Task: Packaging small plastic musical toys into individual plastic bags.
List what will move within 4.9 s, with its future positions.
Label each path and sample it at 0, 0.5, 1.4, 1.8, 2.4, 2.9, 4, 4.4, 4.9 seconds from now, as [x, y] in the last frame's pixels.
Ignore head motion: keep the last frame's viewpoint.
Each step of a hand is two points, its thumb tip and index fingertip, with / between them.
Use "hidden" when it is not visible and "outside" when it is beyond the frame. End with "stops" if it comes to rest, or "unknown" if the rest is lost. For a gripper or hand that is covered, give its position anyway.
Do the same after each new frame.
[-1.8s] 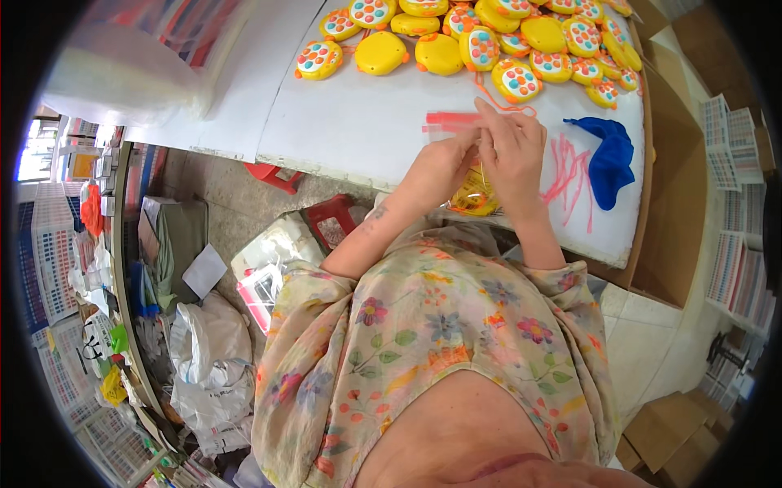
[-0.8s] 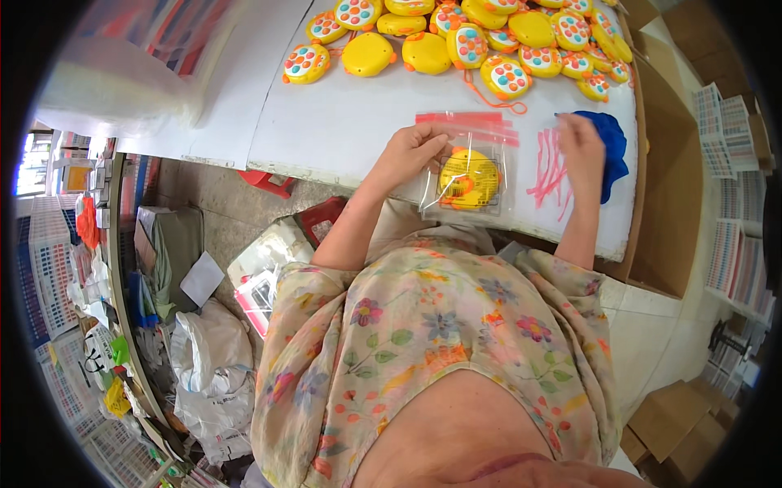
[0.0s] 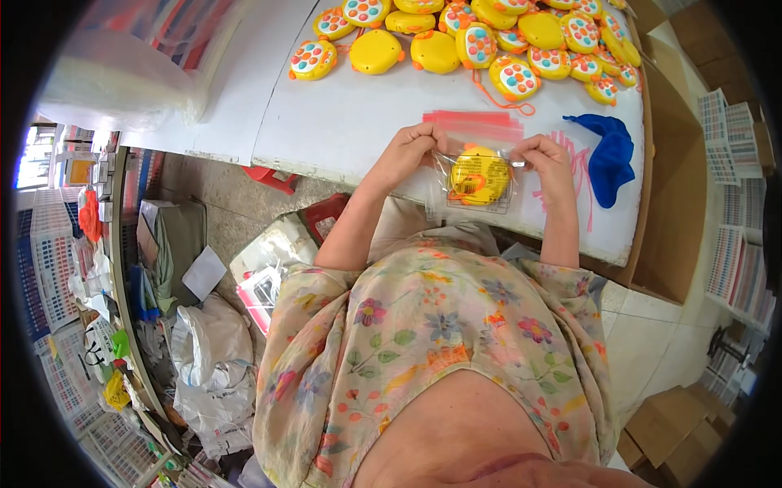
yellow duck-shaped toy: [479, 176] [517, 144] hidden hidden hidden hidden hidden hidden hidden
clear printed plastic bag: [475, 178] [518, 144] hidden hidden hidden hidden hidden hidden hidden
yellow duck-shaped toy: [514, 78] [514, 78] [508, 90] [510, 92] [516, 94] [482, 146] [462, 184] [465, 188] [474, 187]
clear printed plastic bag: hidden [474, 179] [474, 182] [477, 181] [471, 180] [473, 186] [465, 181] [460, 185] [473, 182]
left hand: [435, 139]/[443, 150] [453, 133]/[449, 150] [477, 153]/[470, 141] [474, 153]/[469, 137] [476, 145]/[467, 128] [477, 143]/[472, 137] [443, 144]/[429, 123] [445, 148]/[452, 136] [443, 152]/[453, 137]
right hand: [525, 150]/[517, 146] [568, 130]/[571, 112] [494, 108]/[511, 76] [500, 110]/[514, 85] [524, 109]/[531, 77] [487, 121]/[483, 112] [511, 142]/[516, 120] [476, 139]/[477, 112] [546, 111]/[561, 98]

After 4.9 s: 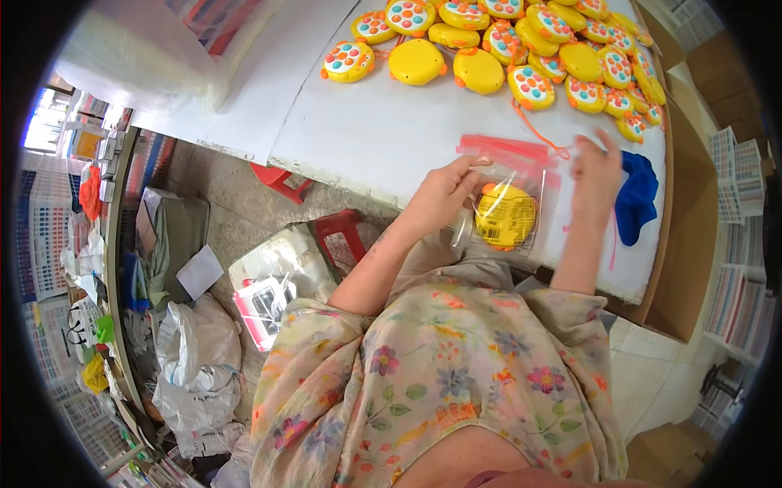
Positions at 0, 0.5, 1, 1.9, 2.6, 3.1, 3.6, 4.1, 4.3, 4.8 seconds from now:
yellow duck-shaped toy: [532, 87] [532, 87] [532, 87] [532, 87] [532, 87] [558, 128] [550, 199] [513, 190] [510, 191] [503, 227]
clear printed plastic bag: hidden hidden hidden hidden [509, 213] [502, 210] [501, 217] stops
left hand: [476, 176]/[485, 162] [476, 175]/[484, 165] [477, 174]/[485, 168] [473, 176]/[476, 191] [498, 204]/[506, 189] [488, 194]/[488, 184] [503, 186]/[501, 173] [505, 190]/[504, 181] [502, 182]/[497, 173] [498, 180]/[492, 174]
right hand: [580, 144]/[594, 131] [590, 166]/[599, 146] [535, 182]/[532, 176] [549, 176]/[543, 188] [524, 101]/[542, 73] [551, 143]/[567, 122] [554, 207]/[558, 172] [524, 160]/[516, 153] [543, 155]/[540, 148] [540, 170]/[535, 150]

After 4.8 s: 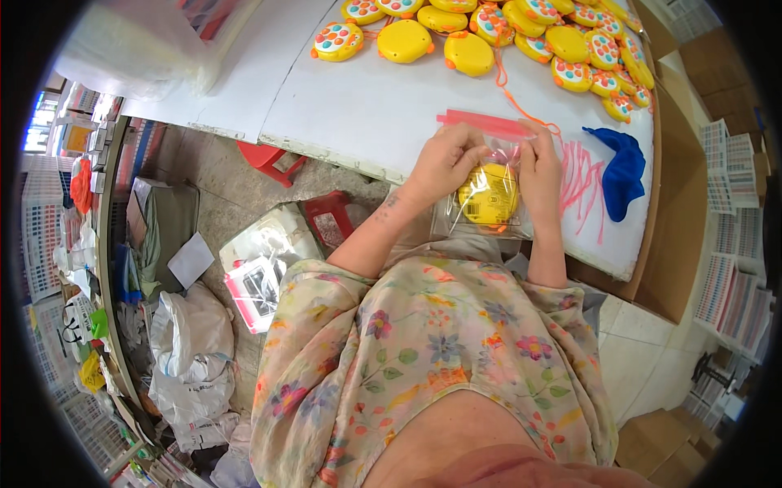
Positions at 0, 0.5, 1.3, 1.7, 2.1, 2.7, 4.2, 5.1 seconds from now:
yellow duck-shaped toy: [489, 195] [497, 192] [498, 185] [490, 187] [501, 184] [499, 185] [498, 178] [691, 172]
clear printed plastic bag: [485, 193] [496, 189] [495, 183] [481, 187] [499, 183] [495, 180] [492, 178] [687, 174]
left hand: [484, 153]/[478, 147] [482, 141]/[467, 102] [481, 148]/[489, 130] [479, 148]/[485, 131] [478, 144]/[490, 131] [482, 150]/[485, 141] [464, 124]/[464, 151] [480, 235]/[522, 189]
right hand: [525, 145]/[521, 126] [557, 135]/[559, 121] [563, 113]/[570, 105] [499, 132]/[501, 107] [620, 145]/[631, 144] [607, 144]/[621, 137] [593, 145]/[578, 144] [611, 126]/[623, 116]

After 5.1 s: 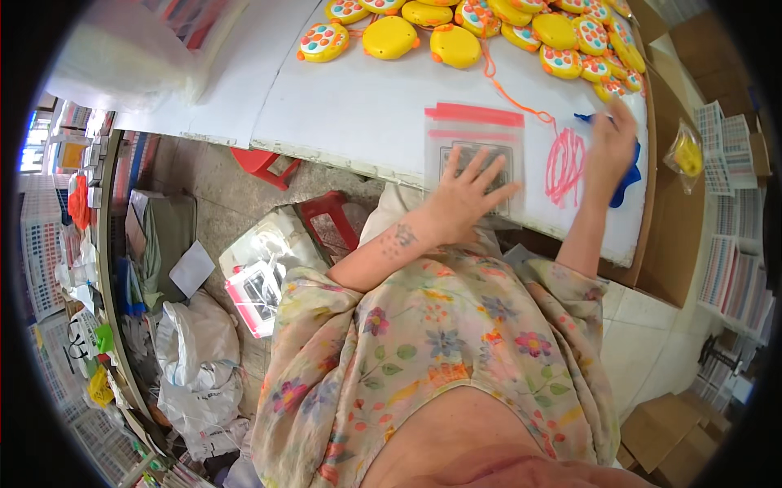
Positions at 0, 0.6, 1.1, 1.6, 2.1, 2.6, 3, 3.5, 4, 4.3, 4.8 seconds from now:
yellow duck-shaped toy: [455, 46] [448, 51] [440, 59] [483, 59] [528, 150] [480, 130] [476, 149] [473, 179] [473, 173] [473, 181] [472, 173]
left hand: [478, 228]/[518, 180] [486, 190]/[487, 156] [477, 146]/[467, 130] [474, 139]/[468, 131] [485, 154]/[476, 137] [480, 154]/[478, 143] [479, 148]/[472, 138] [478, 131]/[470, 114] [455, 128]/[465, 128] [465, 136]/[475, 115] [447, 126]/[459, 122]
right hand: [605, 113]/[616, 102] [448, 65]/[456, 43] [437, 74]/[450, 39] [478, 73]/[499, 43] [541, 157]/[547, 125] [494, 115]/[493, 107] [513, 128]/[508, 123] [519, 122]/[518, 97] [512, 122]/[520, 96] [482, 119]/[472, 95] [629, 139]/[639, 133]

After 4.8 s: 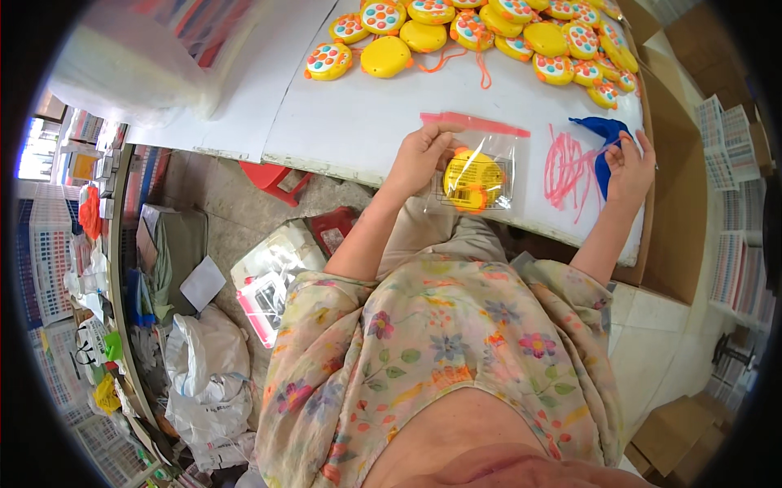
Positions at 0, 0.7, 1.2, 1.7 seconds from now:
left hand: [447, 136]/[459, 133] [453, 140]/[461, 140] [443, 137]/[459, 129] [429, 127]/[434, 151]
right hand: [624, 138]/[634, 131] [540, 132]/[541, 124] [525, 147]/[520, 137] [513, 144]/[507, 129]

